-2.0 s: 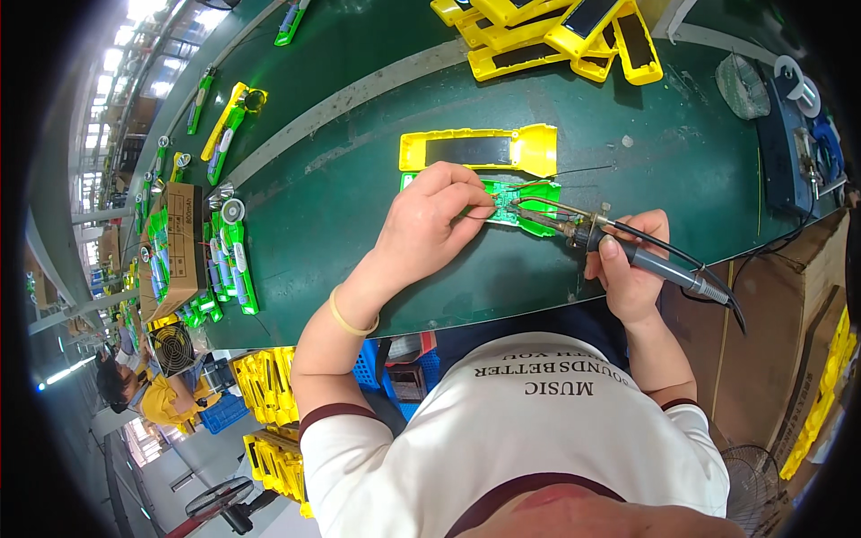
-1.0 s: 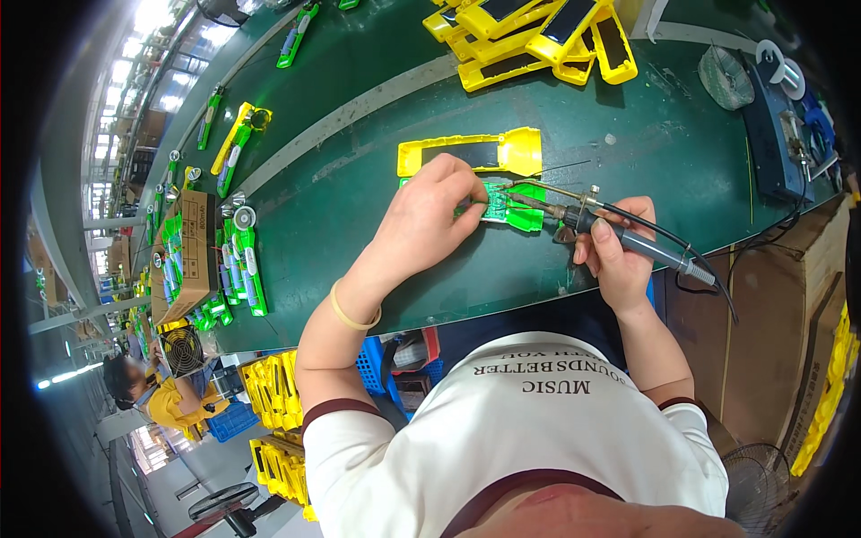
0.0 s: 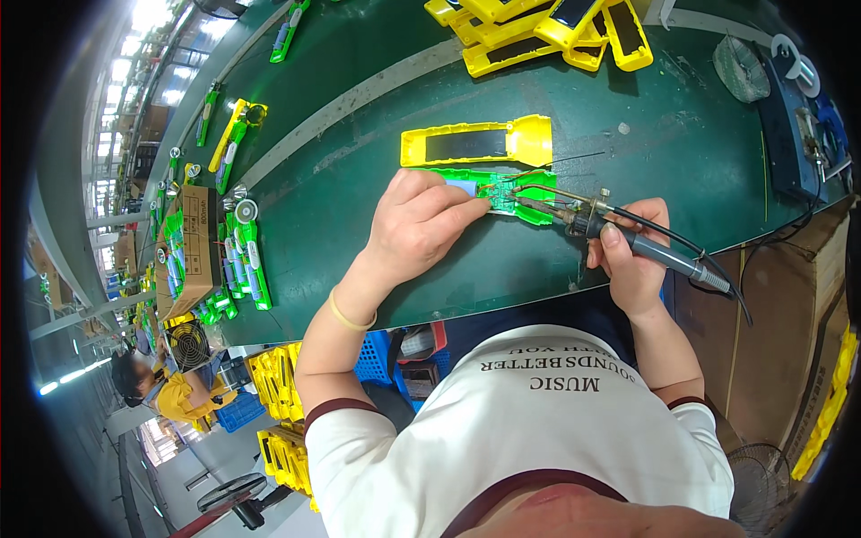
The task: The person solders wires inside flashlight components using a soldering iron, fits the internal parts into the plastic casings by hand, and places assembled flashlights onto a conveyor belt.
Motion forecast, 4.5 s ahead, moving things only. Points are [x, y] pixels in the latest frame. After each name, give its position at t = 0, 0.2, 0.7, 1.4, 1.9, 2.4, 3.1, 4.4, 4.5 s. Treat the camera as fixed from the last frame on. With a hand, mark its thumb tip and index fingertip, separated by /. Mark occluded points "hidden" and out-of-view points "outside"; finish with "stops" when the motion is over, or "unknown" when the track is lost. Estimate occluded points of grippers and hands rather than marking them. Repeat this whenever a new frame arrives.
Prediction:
grey soldering iron: [627, 239] [626, 240] [621, 241] [690, 224] [692, 225] [679, 229] [624, 220] [608, 167] [614, 168]
green flashlight half with battery: [482, 191] [482, 190] [481, 192] [457, 191] [474, 192] [451, 212] [467, 223] stops
yellow casing with solar panel: [476, 143] [476, 143] [476, 143] [476, 143] [476, 143] [476, 143] [472, 174] [478, 187] [486, 186]
left hand: [464, 215]/[482, 204] [466, 218]/[484, 204] [465, 219]/[486, 205] [542, 186]/[548, 167] [524, 193]/[526, 179] [487, 201]/[494, 194] [490, 192]/[493, 185] [497, 200]/[496, 186] [484, 199]/[479, 184]
right hand: [602, 227]/[622, 219] [599, 230]/[622, 221] [592, 233]/[614, 222] [701, 217]/[693, 205] [703, 220]/[694, 207] [679, 226]/[678, 215] [601, 214]/[619, 202] [593, 159]/[600, 145] [596, 158]/[602, 144]

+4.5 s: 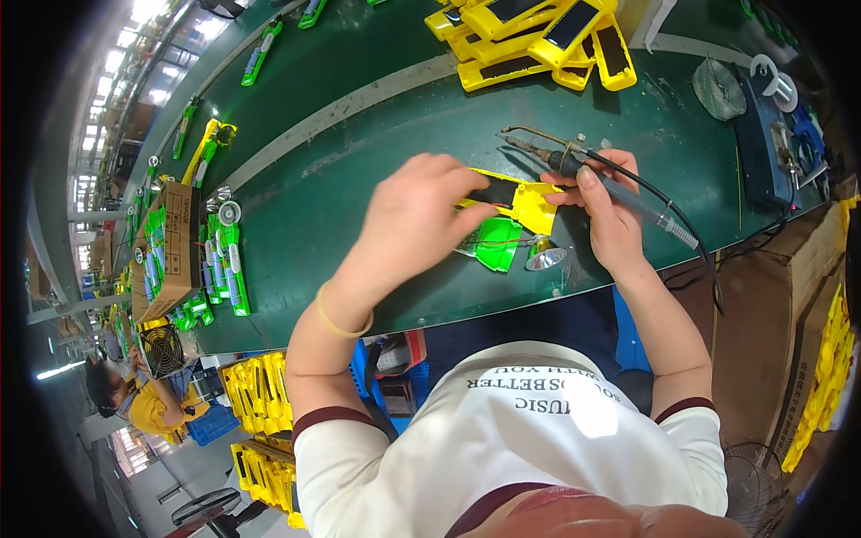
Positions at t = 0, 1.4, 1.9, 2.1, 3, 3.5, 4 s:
grey soldering iron: [600, 183] [548, 205] [545, 204] [541, 200] [627, 212] [633, 214] [618, 216]
green flashlight half with battery: [464, 238] [464, 238] [464, 238] [464, 238] [464, 238] [449, 257] [319, 96]
yellow casing with solar panel: [490, 192] [441, 187] [448, 187] [448, 186] [487, 198] [476, 236] [330, 66]
left hand: [476, 210]/[473, 195] [431, 192]/[430, 185] [431, 193]/[429, 184] [431, 193]/[428, 185] [429, 193]/[427, 186] [429, 254]/[435, 221] [311, 93]/[313, 66]
right hand: [584, 173]/[589, 160] [515, 203]/[540, 193] [511, 203]/[536, 193] [511, 201]/[536, 192] [632, 202]/[625, 186] [642, 204]/[633, 189] [627, 228]/[631, 202]

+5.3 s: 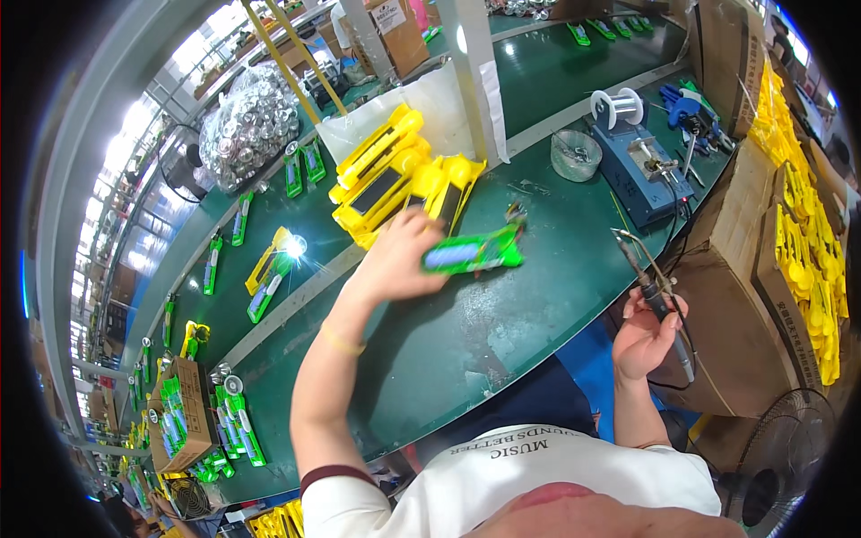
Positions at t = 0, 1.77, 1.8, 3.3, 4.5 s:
grey soldering iron: [662, 307] [504, 240] [503, 237] [548, 280] [489, 345]
green flashlight half with battery: [471, 253] [484, 324] [483, 328] [396, 368] [399, 359]
yellow casing with solar panel: hidden [449, 303] [450, 303] [384, 330] [384, 330]
left hand: [440, 278]/[440, 244] [463, 358]/[452, 322] [458, 362]/[447, 325] [375, 405]/[354, 349] [395, 371]/[394, 365]
right hand: [679, 318]/[669, 297] [491, 226]/[485, 217] [482, 224]/[479, 215] [574, 279]/[553, 264] [469, 352]/[484, 335]

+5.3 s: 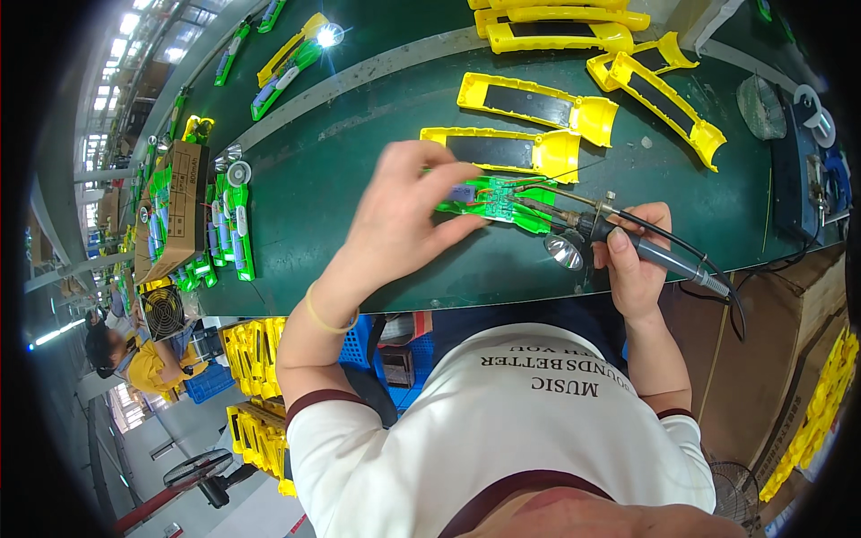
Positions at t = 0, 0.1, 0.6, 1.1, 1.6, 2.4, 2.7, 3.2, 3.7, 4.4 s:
grey soldering iron: [627, 241] [630, 241] [631, 246] [622, 250] [631, 248] [648, 239] [675, 235] [690, 234] [663, 221] [659, 199]
green flashlight half with battery: [482, 198] [482, 198] [484, 194] [485, 192] [483, 194] [480, 195] [482, 219] stops
yellow casing with solar panel: [499, 152] [499, 152] [499, 152] [499, 152] [499, 152] [499, 152] [499, 152] [499, 152] [513, 172] [517, 172]
left hand: [463, 205]/[459, 179] [434, 215]/[425, 195] [470, 212]/[483, 203] [466, 218]/[488, 202] [465, 220]/[484, 206] [463, 216]/[485, 204] [509, 211]/[509, 184] [509, 169]/[512, 161] [526, 189]/[526, 183] [533, 182]/[530, 179]
right hand: [611, 237]/[628, 222] [616, 236]/[631, 223] [622, 238]/[636, 229] [602, 247]/[624, 235] [617, 242]/[631, 231] [657, 239]/[654, 223] [693, 235]/[681, 218] [702, 226]/[692, 215] [657, 217]/[668, 207] [639, 199]/[652, 190]

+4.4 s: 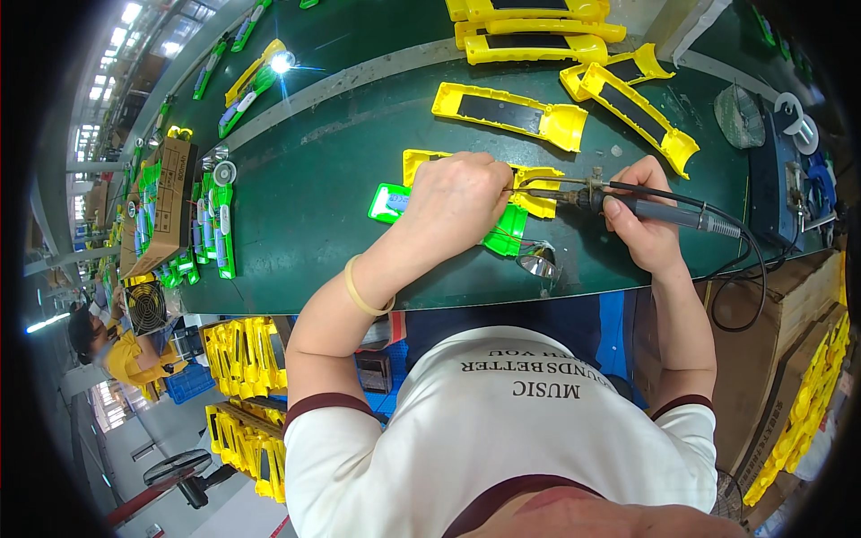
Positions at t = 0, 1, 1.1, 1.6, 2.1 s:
grey soldering iron: [626, 204] [602, 168] [604, 168] [607, 175] [569, 197]
left hand: [501, 188]/[498, 185] [500, 185]/[496, 184] [503, 188]/[497, 187] [475, 220]/[469, 204] [419, 180]/[423, 174]
right hand: [604, 204]/[618, 196] [586, 157]/[592, 148] [591, 160]/[596, 151] [599, 165]/[605, 156] [539, 191]/[567, 178]

